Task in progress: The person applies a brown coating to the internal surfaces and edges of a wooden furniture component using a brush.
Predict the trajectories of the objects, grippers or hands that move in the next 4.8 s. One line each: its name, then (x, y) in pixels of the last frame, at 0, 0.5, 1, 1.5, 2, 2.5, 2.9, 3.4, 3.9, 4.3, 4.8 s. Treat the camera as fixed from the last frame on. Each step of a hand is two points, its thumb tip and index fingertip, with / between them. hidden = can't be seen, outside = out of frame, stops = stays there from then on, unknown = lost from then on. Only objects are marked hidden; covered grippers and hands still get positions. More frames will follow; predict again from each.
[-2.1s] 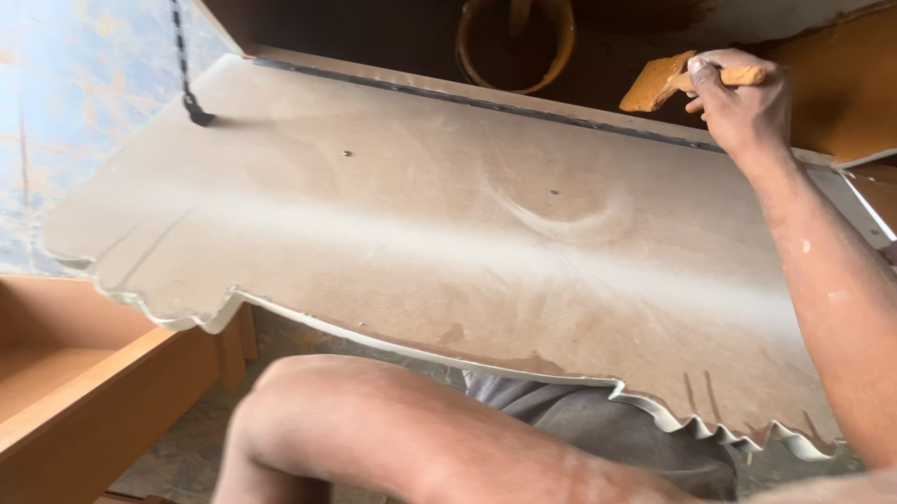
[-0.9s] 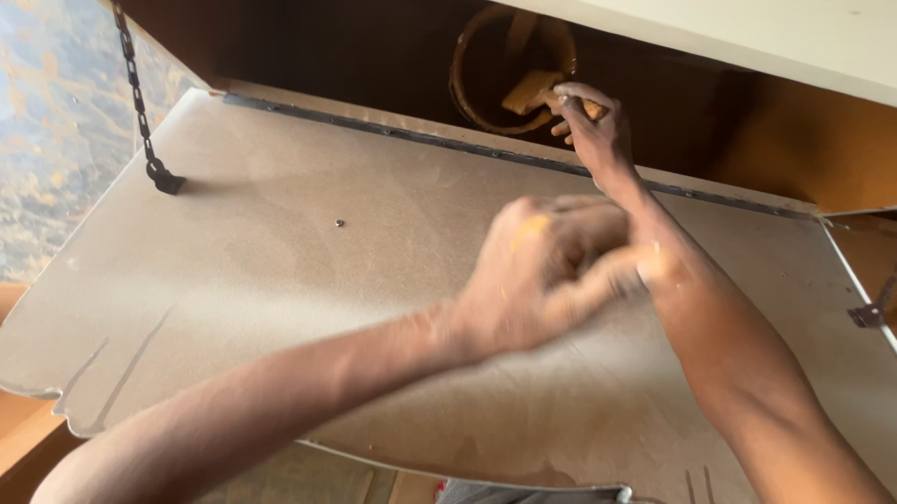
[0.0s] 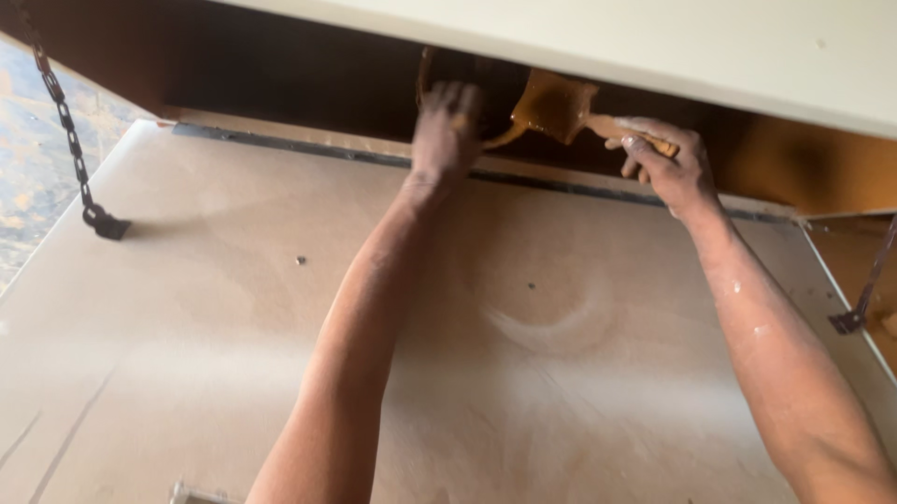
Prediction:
wide paintbrush coated in brown paint: (586, 119) (705, 140) (705, 114) outside (734, 107) outside (728, 106) outside (698, 63) outside (837, 35)
left hand: (461, 120)/(468, 92) (590, 160)/(592, 149) (594, 138)/(580, 136) (596, 139)/(581, 133) (597, 146)/(581, 138) (596, 142)/(581, 133) (591, 143)/(574, 143) (602, 151)/(582, 145) (601, 155)/(579, 143) (599, 141)/(585, 129) (596, 205)/(590, 167)
right hand: (626, 140)/(616, 121) (749, 136)/(720, 145) (701, 109)/(693, 95) (867, 143)/outside (730, 126)/(733, 132) outside (727, 134)/(726, 136) outside (698, 65)/(687, 76) outside (772, 39)/(762, 41)

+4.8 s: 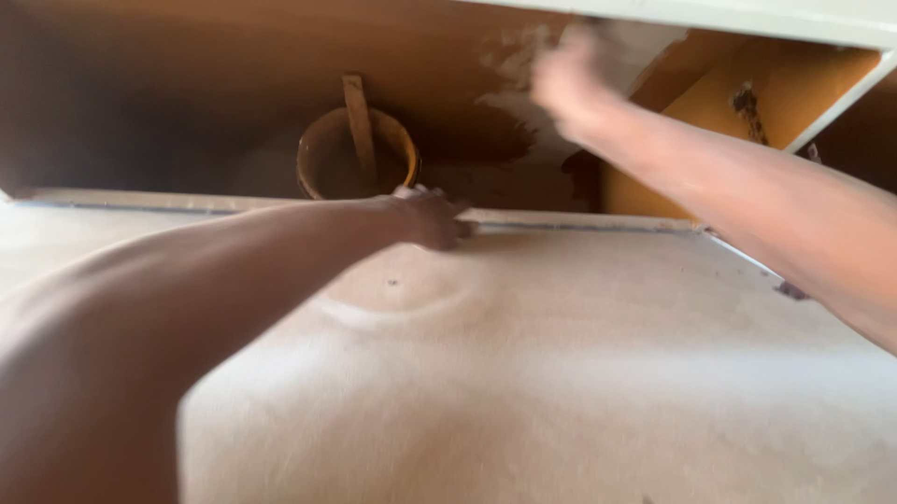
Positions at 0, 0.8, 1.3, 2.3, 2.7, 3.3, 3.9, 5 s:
wide paintbrush coated in brown paint: (589, 35) (545, 48) (720, 78) (700, 117) (446, 85) (589, 100) (381, 151) (576, 171)
left hand: (474, 230)/(466, 208) (448, 218)/(432, 206) (447, 218)/(440, 209) (448, 221)/(442, 211) (451, 217)/(444, 210) (451, 221)/(443, 210) (441, 213)/(448, 214) (464, 208)/(468, 209)
right hand: (548, 54)/(542, 57) (533, 56)/(531, 46) (727, 87)/(706, 90) (668, 123)/(670, 121) (450, 111)/(466, 87) (571, 121)/(573, 119) (378, 146)/(381, 155) (588, 178)/(577, 185)

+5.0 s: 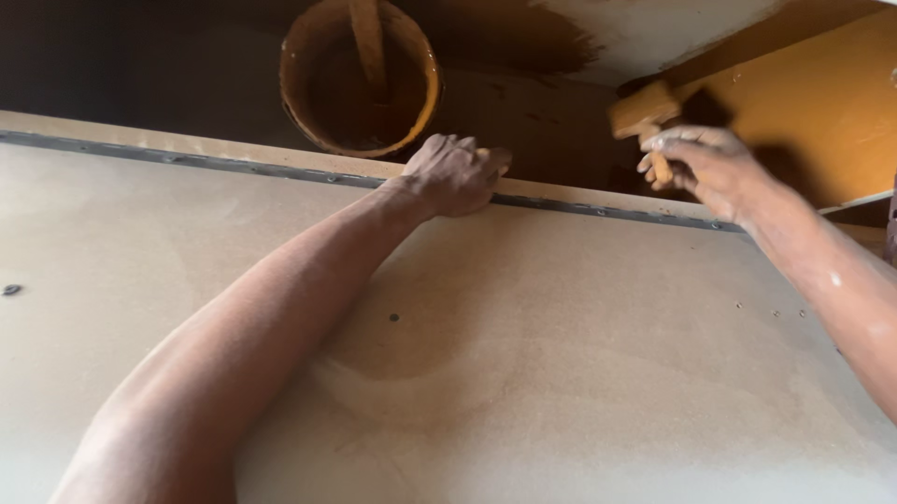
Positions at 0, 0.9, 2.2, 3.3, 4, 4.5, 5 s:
wide paintbrush coated in brown paint: (649, 129) (534, 128) (652, 115) (507, 94) (663, 96) (674, 102) (507, 59)
left hand: (497, 170)/(501, 164) (516, 151)/(502, 153) (524, 148)/(505, 145) (514, 150)/(492, 157) (513, 149)/(496, 158) (520, 147)/(499, 154) (503, 159)/(490, 164)
right hand: (662, 143)/(645, 146) (539, 113)/(534, 110) (612, 120)/(615, 115) (544, 112)/(548, 95) (639, 105)/(642, 101) (655, 137)/(665, 106) (489, 87)/(513, 59)

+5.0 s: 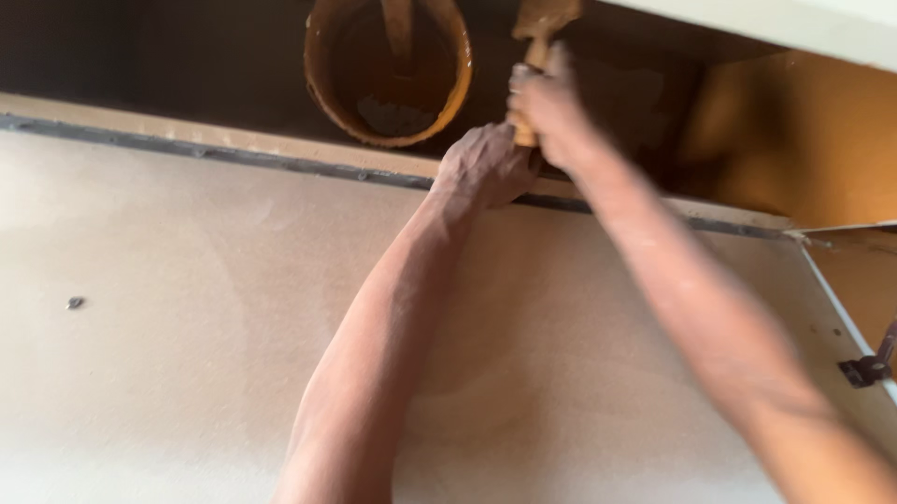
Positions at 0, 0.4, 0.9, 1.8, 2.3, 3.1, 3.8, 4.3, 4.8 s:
wide paintbrush coated in brown paint: (540, 42) (632, 49) (593, 77) (506, 67) (646, 105) (601, 53) (696, 72) (784, 106) (702, 67)
left hand: (529, 155)/(514, 157) (543, 142)/(521, 148) (543, 143)/(525, 150) (544, 146)/(528, 145) (543, 145)/(525, 142) stops
right hand: (519, 74)/(545, 39) (623, 76)/(637, 58) (659, 113)/(626, 99) (551, 91)/(542, 97) (682, 190)/(695, 99) (577, 86)/(584, 80) (667, 85)/(659, 92) (724, 118)/(749, 102) (690, 121)/(696, 83)

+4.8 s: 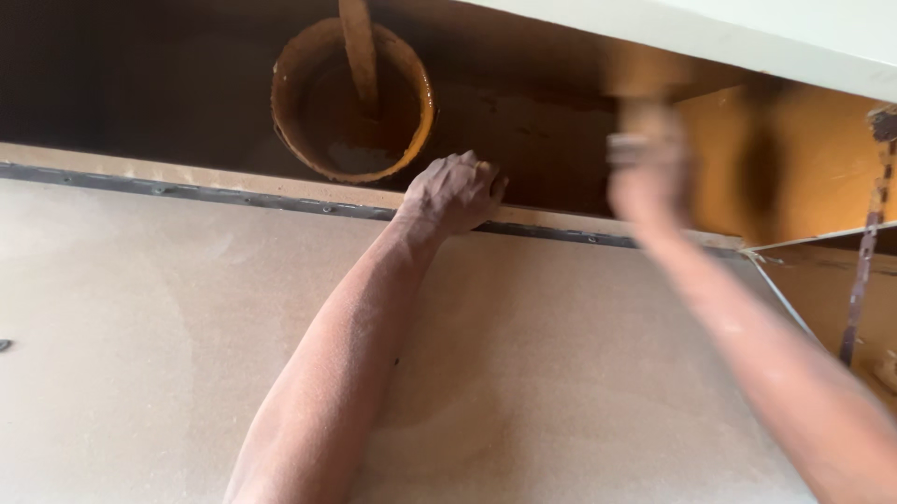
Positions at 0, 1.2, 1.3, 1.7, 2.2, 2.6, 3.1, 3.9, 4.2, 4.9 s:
wide paintbrush coated in brown paint: (645, 101) (685, 97) (574, 94) (666, 152) (654, 152) (663, 145) (646, 163) hidden hidden (643, 189)
right hand: (640, 150)/(641, 115) (660, 115)/(665, 129) (577, 139)/(581, 114) (653, 179)/(643, 157) (661, 150)/(678, 138) (674, 137)/(679, 131) (627, 162)/(630, 154) (625, 138)/(625, 145) (646, 152)/(645, 145) (660, 166)/(655, 158)

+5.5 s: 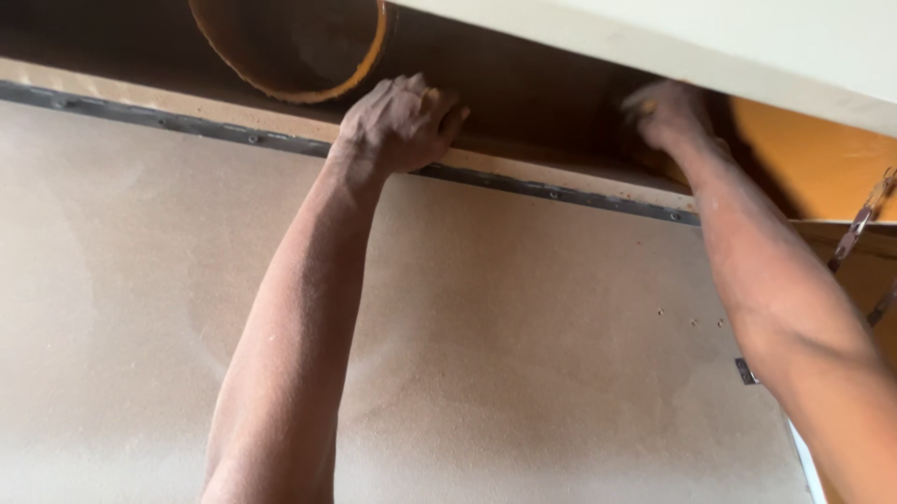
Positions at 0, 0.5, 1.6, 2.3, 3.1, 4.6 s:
wide paintbrush coated in brown paint: (639, 115) (628, 99) hidden hidden (436, 30) (395, 60)
left hand: (462, 106)/(449, 104) (462, 104)/(447, 99) (467, 108)/(449, 111) (461, 117)/(440, 122) (341, 114)/(353, 105) outside
right hand: (650, 109)/(646, 86) (624, 83)/(629, 84) (583, 19)/(593, 7) outside (496, 13)/(485, 9) (424, 80)/(435, 44)

